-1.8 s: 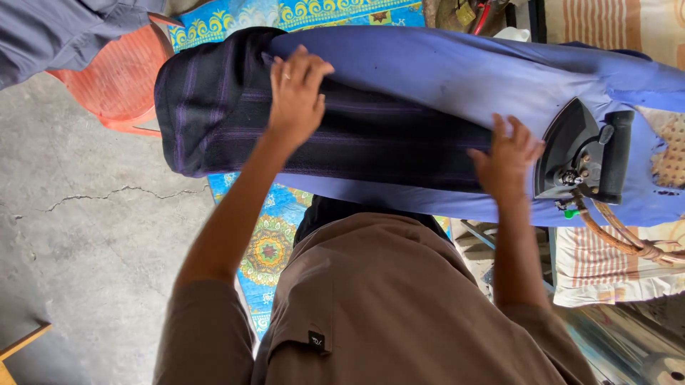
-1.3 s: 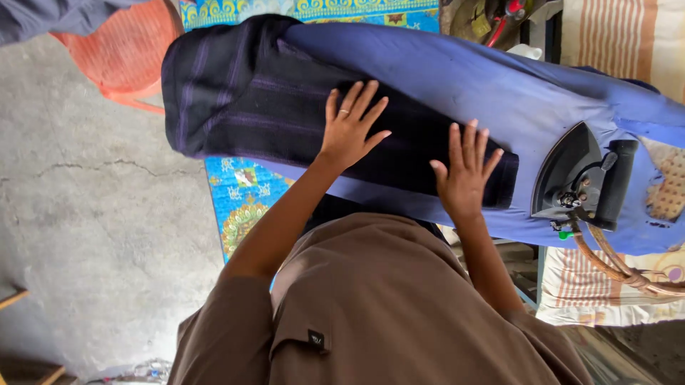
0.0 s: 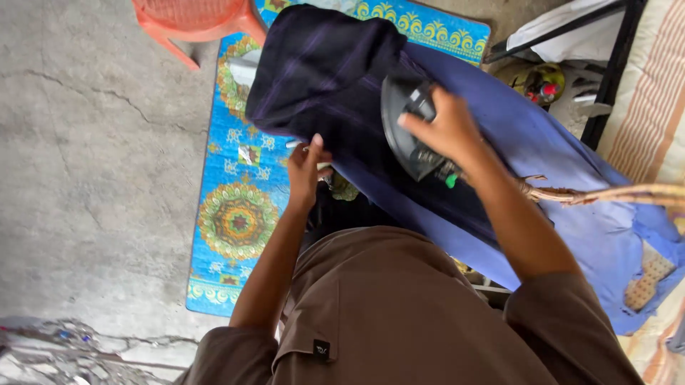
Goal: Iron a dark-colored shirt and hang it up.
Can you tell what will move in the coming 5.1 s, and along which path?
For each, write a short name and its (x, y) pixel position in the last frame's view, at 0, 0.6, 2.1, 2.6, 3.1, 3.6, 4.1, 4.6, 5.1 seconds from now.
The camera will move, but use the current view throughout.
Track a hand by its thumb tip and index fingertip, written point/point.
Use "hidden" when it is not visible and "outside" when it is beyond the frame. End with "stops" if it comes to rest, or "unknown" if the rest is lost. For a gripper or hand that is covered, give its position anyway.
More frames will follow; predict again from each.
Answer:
black shirt with purple stripes: (359, 112) (359, 112) (383, 89) (375, 117) (310, 58) (94, 211) (166, 308) (85, 329) (112, 197)
black steam iron with green knob: (417, 128) (363, 151) (321, 125) (472, 194) (598, 269) hidden hidden hidden hidden
left hand: (319, 139)/(321, 145) (327, 132)/(325, 143) (258, 101)/(267, 118) (269, 105)/(278, 113) outside unknown
right hand: (403, 119)/(421, 97) (344, 160)/(362, 134) (300, 127)/(316, 101) (459, 185)/(477, 185) (612, 251)/(641, 260) (396, 99)/(415, 30) (180, 237)/(140, 222) (98, 217)/(78, 190) (26, 195)/outside

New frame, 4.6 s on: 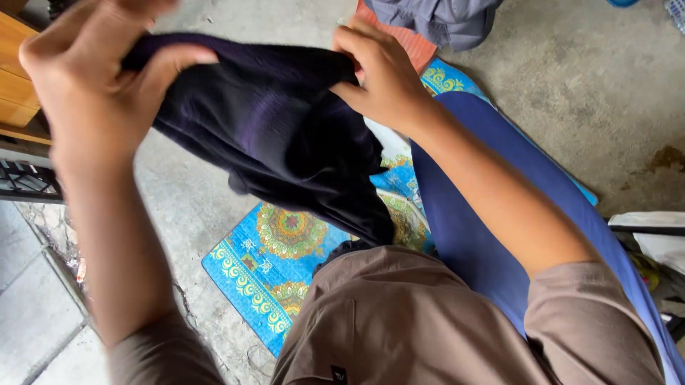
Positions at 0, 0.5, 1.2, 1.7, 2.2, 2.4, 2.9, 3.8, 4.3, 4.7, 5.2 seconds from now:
black shirt with purple stripes: (278, 134) (309, 101) (314, 157) (231, 96) (353, 198) (469, 185) (473, 228) stops
black steam iron with green knob: hidden hidden hidden outside outside outside outside outside outside outside (631, 367)
left hand: (203, 93)/(179, 43) (378, 149)/(367, 128) (273, 77)/(265, 123) unknown
right hand: (336, 82)/(347, 61) (311, 56)/(312, 12) (356, 122)/(381, 75) (411, 221)/(415, 202) outside (588, 371)/outside outside (562, 383)/outside (530, 311)/(571, 308) outside (604, 362)/(630, 376)

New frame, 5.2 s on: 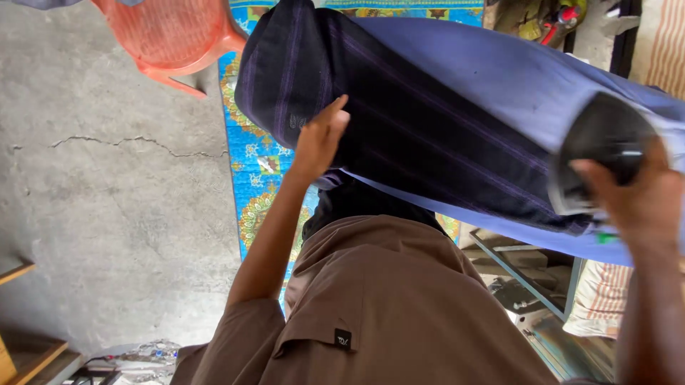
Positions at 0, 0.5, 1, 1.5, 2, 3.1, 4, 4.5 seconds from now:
black shirt with purple stripes: (391, 120) (345, 105) (366, 110) (382, 116) (372, 131) (155, 161) (33, 158) outside
black steam iron with green knob: (605, 155) (325, 59) (351, 34) (545, 173) (480, 169) (654, 204) hidden hidden
left hand: (354, 117)/(349, 92) outside outside outside (333, 25)/(331, 10) outside outside outside
right hand: (580, 168)/(608, 157) (318, 63)/(348, 42) (359, 11)/(382, 12) (546, 163)/(568, 170) (418, 182)/(450, 165) (512, 125)/(544, 97) outside outside

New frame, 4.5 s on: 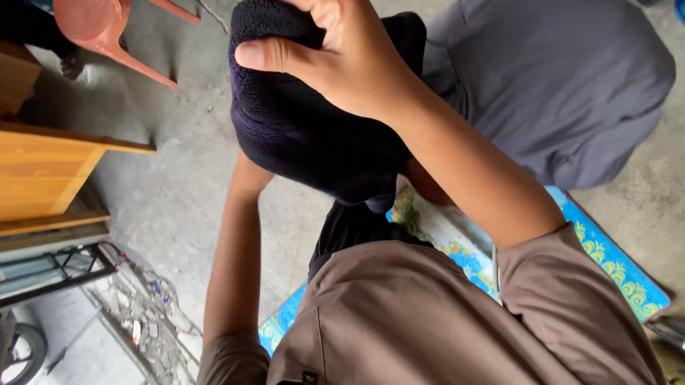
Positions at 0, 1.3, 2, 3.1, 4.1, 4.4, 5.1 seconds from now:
black shirt with purple stripes: (321, 128) outside outside outside outside outside outside
left hand: (297, 137)/(287, 106) outside outside outside unknown
right hand: (246, 52)/(247, 32) outside outside outside unknown

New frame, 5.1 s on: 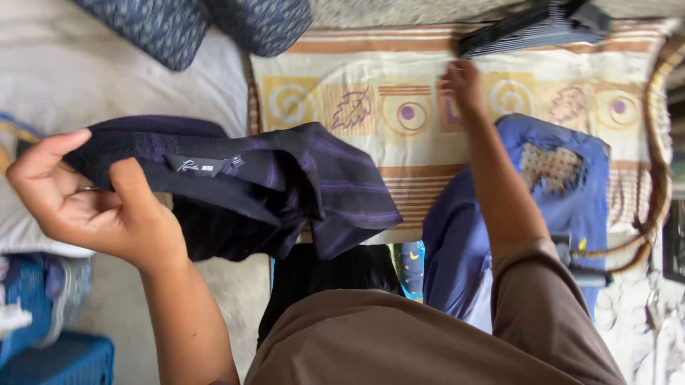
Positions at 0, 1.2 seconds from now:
black shirt with purple stripes: (257, 192) (203, 177)
left hand: (104, 169)/(73, 148) (58, 185)/(30, 172)
right hand: (448, 66)/(447, 64) (515, 132)/(501, 142)

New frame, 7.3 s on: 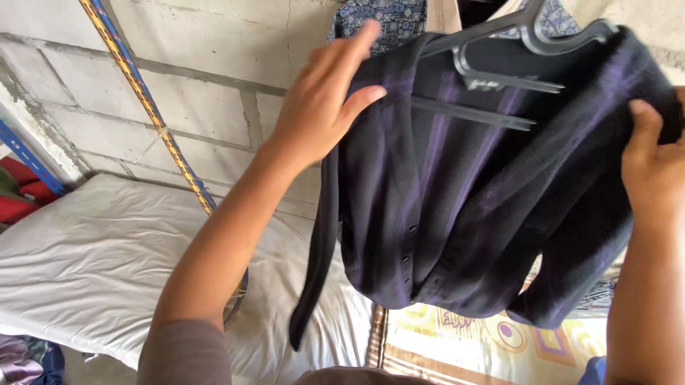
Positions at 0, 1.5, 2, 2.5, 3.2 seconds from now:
black shirt with purple stripes: (482, 176) (437, 98) (438, 118) (443, 125) (430, 117)
dark plastic hanger: (508, 64) (455, 7) (456, 20) (460, 32) hidden
right hand: (646, 124)/(660, 110) (554, 9)/outside (551, 30)/(565, 21) (581, 56)/(590, 46) (438, 144)/(445, 147)

